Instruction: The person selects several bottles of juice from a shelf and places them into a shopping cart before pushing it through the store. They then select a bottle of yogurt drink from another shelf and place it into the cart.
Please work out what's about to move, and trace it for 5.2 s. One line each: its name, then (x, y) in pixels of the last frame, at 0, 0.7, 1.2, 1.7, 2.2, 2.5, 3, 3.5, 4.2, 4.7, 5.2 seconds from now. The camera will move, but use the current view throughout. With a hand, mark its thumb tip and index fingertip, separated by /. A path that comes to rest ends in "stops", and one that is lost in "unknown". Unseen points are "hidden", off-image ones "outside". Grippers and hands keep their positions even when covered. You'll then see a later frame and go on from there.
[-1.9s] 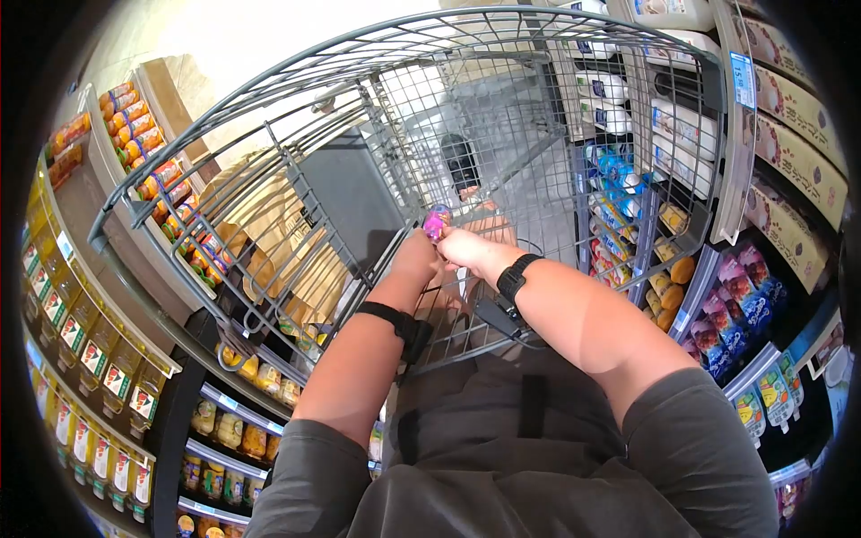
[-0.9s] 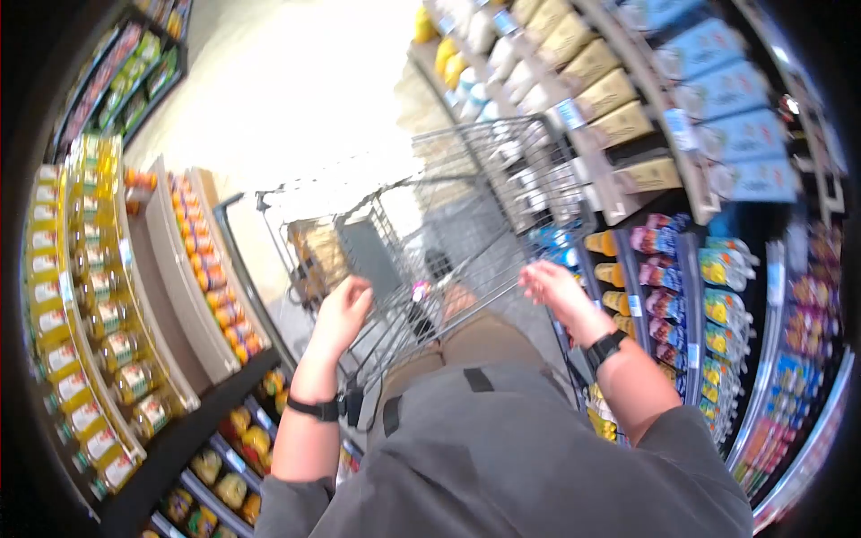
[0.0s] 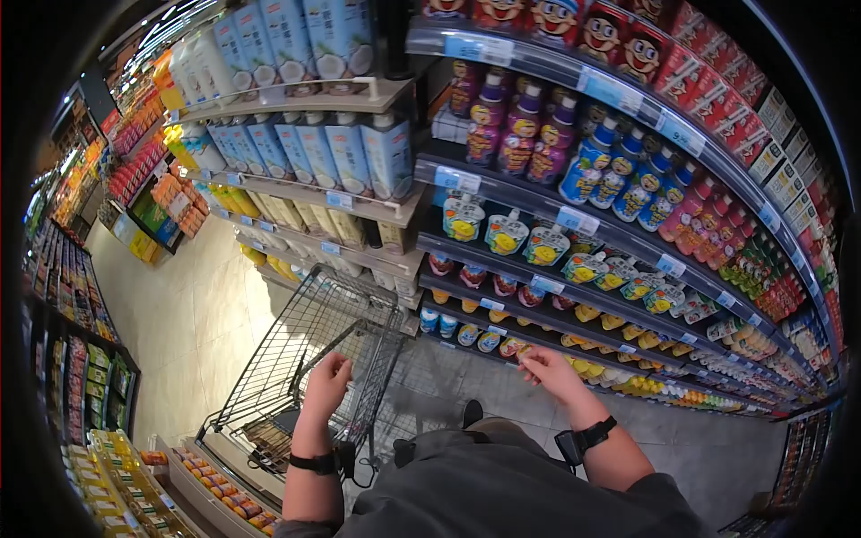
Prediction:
purple juice bottle with white cap: (486, 124) (486, 124) (486, 124) (482, 124) (484, 118) (473, 215) (437, 359) (309, 452) (296, 468) (308, 422) (335, 415)
left hand: (350, 363)/(349, 366) (454, 241)/(450, 237) (474, 135)/(461, 108) (484, 137)/(476, 110) (489, 147)/(474, 95) (493, 232)/(465, 183) (416, 342)/(406, 340) (285, 466)/(275, 463) (277, 474)/(274, 470) (297, 423)/(294, 423) (332, 415)/(328, 418)
right hand: (524, 360)/(521, 363) (573, 300)/(567, 293) (535, 185)/(524, 135) (499, 153)/(502, 108) (513, 174)/(509, 114) (494, 274)/(475, 234) (484, 390)/(453, 361) (336, 423)/(334, 423) (310, 451)/(313, 449) (320, 417)/(324, 419) (332, 419)/(335, 419)

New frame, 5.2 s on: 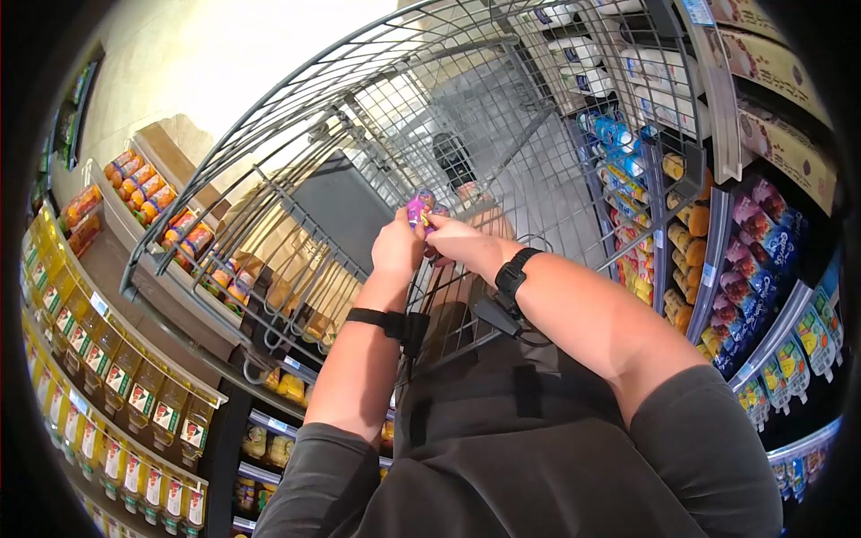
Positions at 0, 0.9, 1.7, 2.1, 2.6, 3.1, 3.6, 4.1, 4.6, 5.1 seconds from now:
purple juice bottle with white cap: (421, 213) (422, 215) (423, 235) (423, 235) hidden hidden hidden hidden hidden hidden
left hand: (422, 223)/(404, 212) (421, 221)/(401, 210) (294, 471)/(276, 456) (367, 524)/(355, 516) (623, 527)/(642, 520) (721, 491)/(737, 481) unknown
right hand: (422, 238)/(416, 220) (434, 229)/(428, 224) (631, 397)/(625, 372) (630, 451)/(624, 436) (670, 464)/(673, 454) (694, 461)/(701, 451) (738, 498)/(755, 489) unknown

